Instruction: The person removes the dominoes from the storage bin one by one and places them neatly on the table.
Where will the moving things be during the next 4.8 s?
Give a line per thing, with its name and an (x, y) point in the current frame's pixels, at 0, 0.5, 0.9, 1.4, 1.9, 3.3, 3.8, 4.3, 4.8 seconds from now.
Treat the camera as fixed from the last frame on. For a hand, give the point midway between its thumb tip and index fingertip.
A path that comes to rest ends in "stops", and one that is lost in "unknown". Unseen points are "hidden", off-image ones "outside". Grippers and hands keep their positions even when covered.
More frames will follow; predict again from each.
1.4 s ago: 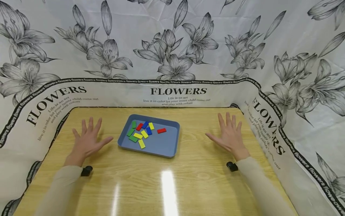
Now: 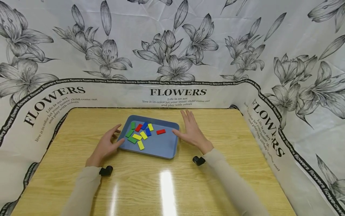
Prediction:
yellow domino: (143, 135) (143, 135) (143, 135) (143, 135) (143, 135) (143, 135) (144, 135) (147, 129) (161, 121)
right hand: (182, 119) (168, 117) (159, 120) (149, 129) (148, 131) (147, 135) (147, 135) (151, 129) (164, 121)

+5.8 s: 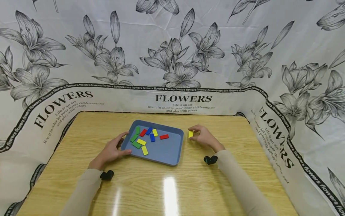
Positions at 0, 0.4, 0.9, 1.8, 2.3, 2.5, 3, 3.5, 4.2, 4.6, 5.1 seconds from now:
yellow domino: (190, 134) (189, 139) (188, 144) stops
right hand: (194, 134) (193, 139) (191, 143) (191, 143) (193, 133) (190, 127) (173, 122) (160, 130) (157, 136) (156, 137) (154, 139)

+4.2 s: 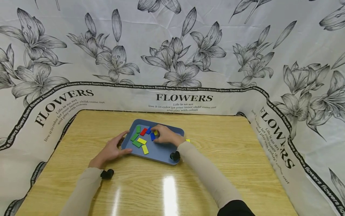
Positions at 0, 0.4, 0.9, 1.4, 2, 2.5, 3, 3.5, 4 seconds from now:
blue domino: (153, 136) (152, 137) (150, 138) (150, 139) (158, 130) (175, 126) (188, 130) (194, 138) (194, 142)
right hand: (158, 135) (156, 137) (155, 138) (155, 139) (162, 131) (179, 127) (192, 130) (198, 138) (197, 143)

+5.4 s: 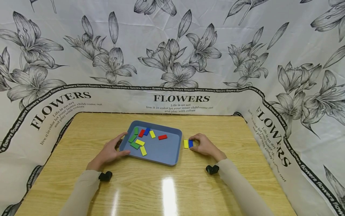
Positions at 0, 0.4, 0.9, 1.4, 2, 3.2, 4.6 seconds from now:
yellow domino: (140, 142) (140, 142) (140, 142) (140, 142) (140, 142) (140, 142) (148, 141)
right hand: (194, 143) (194, 143) (194, 143) (195, 139) (178, 125) (147, 139) (152, 141)

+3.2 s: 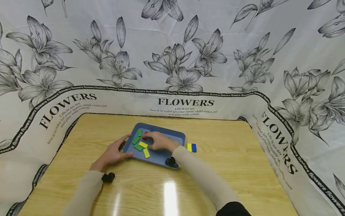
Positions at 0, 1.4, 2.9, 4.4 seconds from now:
yellow domino: (143, 145) (151, 143) (159, 136) (198, 145)
right hand: (151, 141) (156, 143) (164, 135) (203, 144)

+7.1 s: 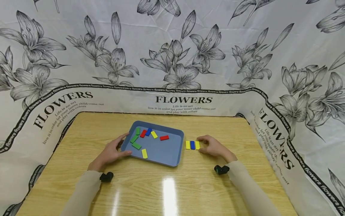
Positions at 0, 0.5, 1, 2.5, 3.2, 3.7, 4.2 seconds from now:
right hand: (203, 144) (200, 136) (185, 127) (151, 147) (150, 152) stops

